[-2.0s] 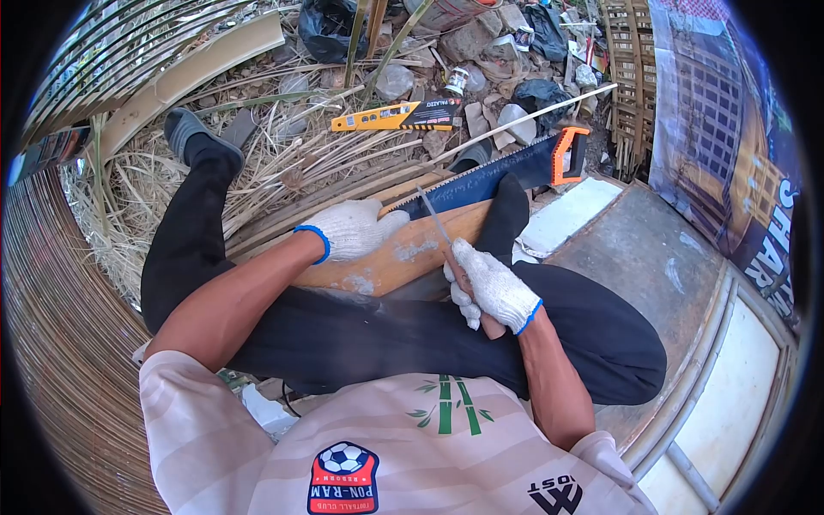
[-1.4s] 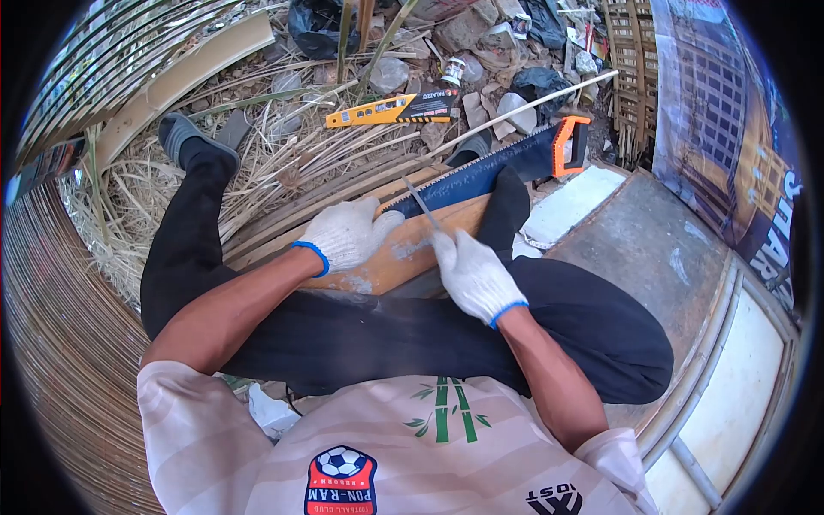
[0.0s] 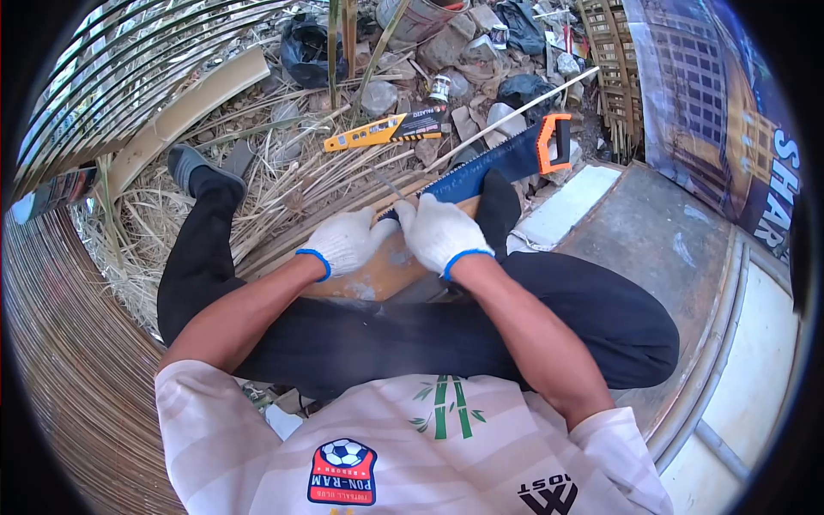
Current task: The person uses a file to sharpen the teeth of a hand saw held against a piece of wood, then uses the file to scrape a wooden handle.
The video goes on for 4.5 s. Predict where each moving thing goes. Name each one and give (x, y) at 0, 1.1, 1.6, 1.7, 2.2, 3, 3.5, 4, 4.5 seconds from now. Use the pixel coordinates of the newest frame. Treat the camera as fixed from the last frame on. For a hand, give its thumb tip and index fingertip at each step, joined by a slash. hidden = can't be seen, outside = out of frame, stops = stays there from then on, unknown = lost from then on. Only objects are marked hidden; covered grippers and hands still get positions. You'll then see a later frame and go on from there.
metal file with wooden handle: (412, 211) (421, 218) (660, 103) (662, 114) (479, 161) (481, 162) (531, 161) (583, 163) (510, 250)
left hand: (392, 225)/(365, 227) (394, 221)/(363, 225) (396, 221)/(381, 207) (398, 222)/(392, 198) (399, 226)/(400, 198) (473, 206)/(464, 170) unknown
right hand: (400, 206)/(422, 210) (411, 202)/(430, 211) (644, 61)/(634, 82) (660, 81)/(646, 110) (478, 163)/(468, 181) (483, 162)/(464, 174) unknown

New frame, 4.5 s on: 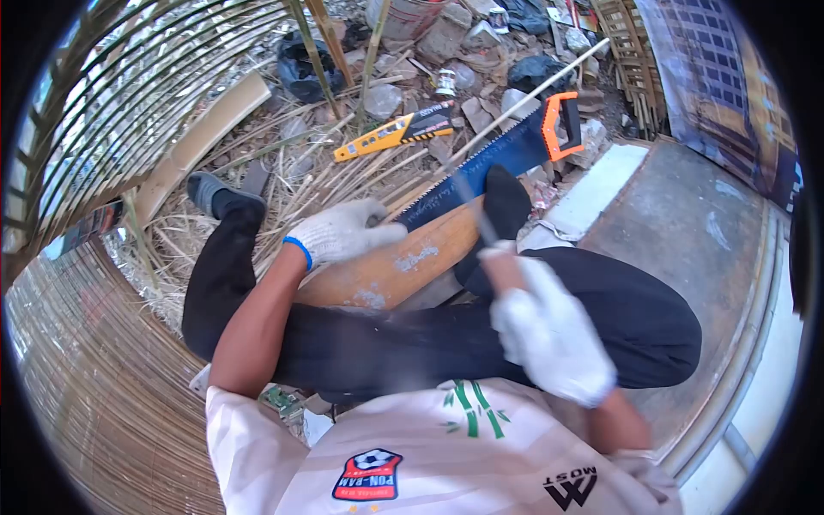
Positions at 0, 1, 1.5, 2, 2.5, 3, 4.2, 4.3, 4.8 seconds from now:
metal file with wooden handle: (497, 257) (433, 253) (432, 254) (430, 254) (432, 254) (432, 254) (433, 258) (436, 254) (427, 255)
left hand: (402, 233)/(380, 214) (393, 228)/(374, 230) (392, 236)/(377, 228) (399, 230)/(382, 236) (399, 233)/(373, 252) stops
right hand: (510, 294)/(505, 259) (437, 272)/(453, 274) (436, 273)/(452, 274) (436, 274)/(442, 264) (437, 270)/(451, 274) (438, 272)/(451, 274) (442, 292)/(452, 259) (451, 295)/(458, 252) (449, 289)/(443, 248)

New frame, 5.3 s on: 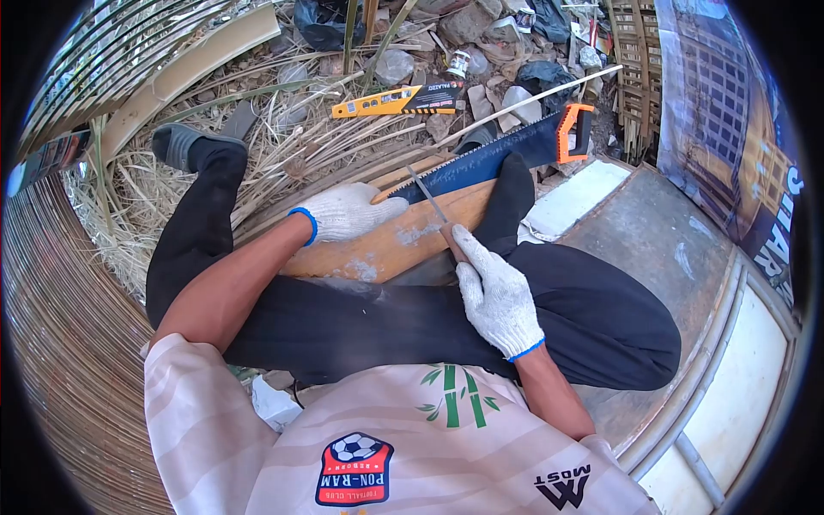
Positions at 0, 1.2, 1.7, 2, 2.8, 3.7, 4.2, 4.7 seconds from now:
metal file with wooden handle: (448, 229) (447, 229) (463, 198) (445, 232) (448, 232) (426, 197) (447, 233) (427, 198)
left hand: (408, 205)/(378, 216) (407, 204)/(376, 212) (409, 206)/(372, 210) (407, 206)/(366, 203) (409, 207)/(369, 210) (404, 205)/(376, 214) (407, 206)/(374, 211) (402, 201)/(371, 202)
right hand: (466, 270)/(463, 230) (461, 267)/(461, 231) (467, 237)/(477, 200) (463, 272)/(469, 228) (470, 274)/(469, 233) (445, 233)/(441, 193) (466, 273)/(463, 232) (445, 223)/(442, 186)

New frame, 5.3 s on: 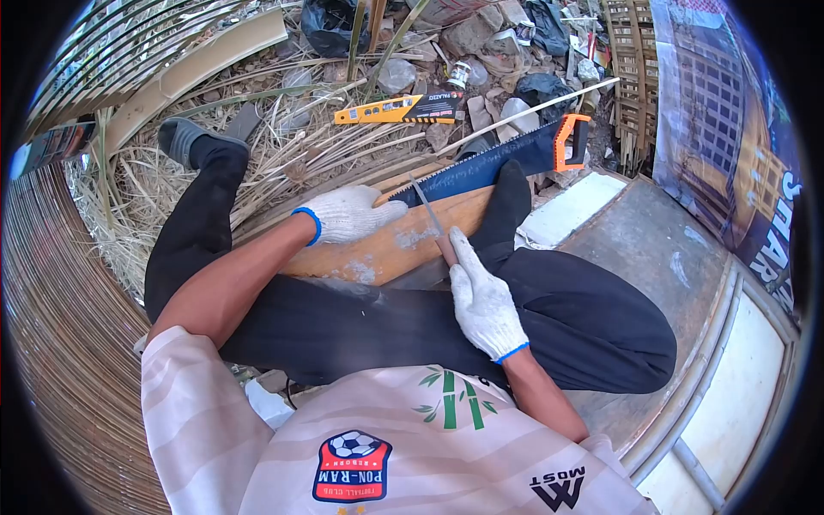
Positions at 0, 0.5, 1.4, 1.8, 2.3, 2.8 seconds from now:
metal file with wooden handle: (443, 239) (442, 226) (446, 224) (443, 244) (437, 208) (443, 241)
right hand: (456, 270)/(459, 228) (457, 259)/(461, 218) (455, 257)/(461, 213) (454, 275)/(460, 232) (448, 230)/(451, 193) (454, 271)/(459, 230)

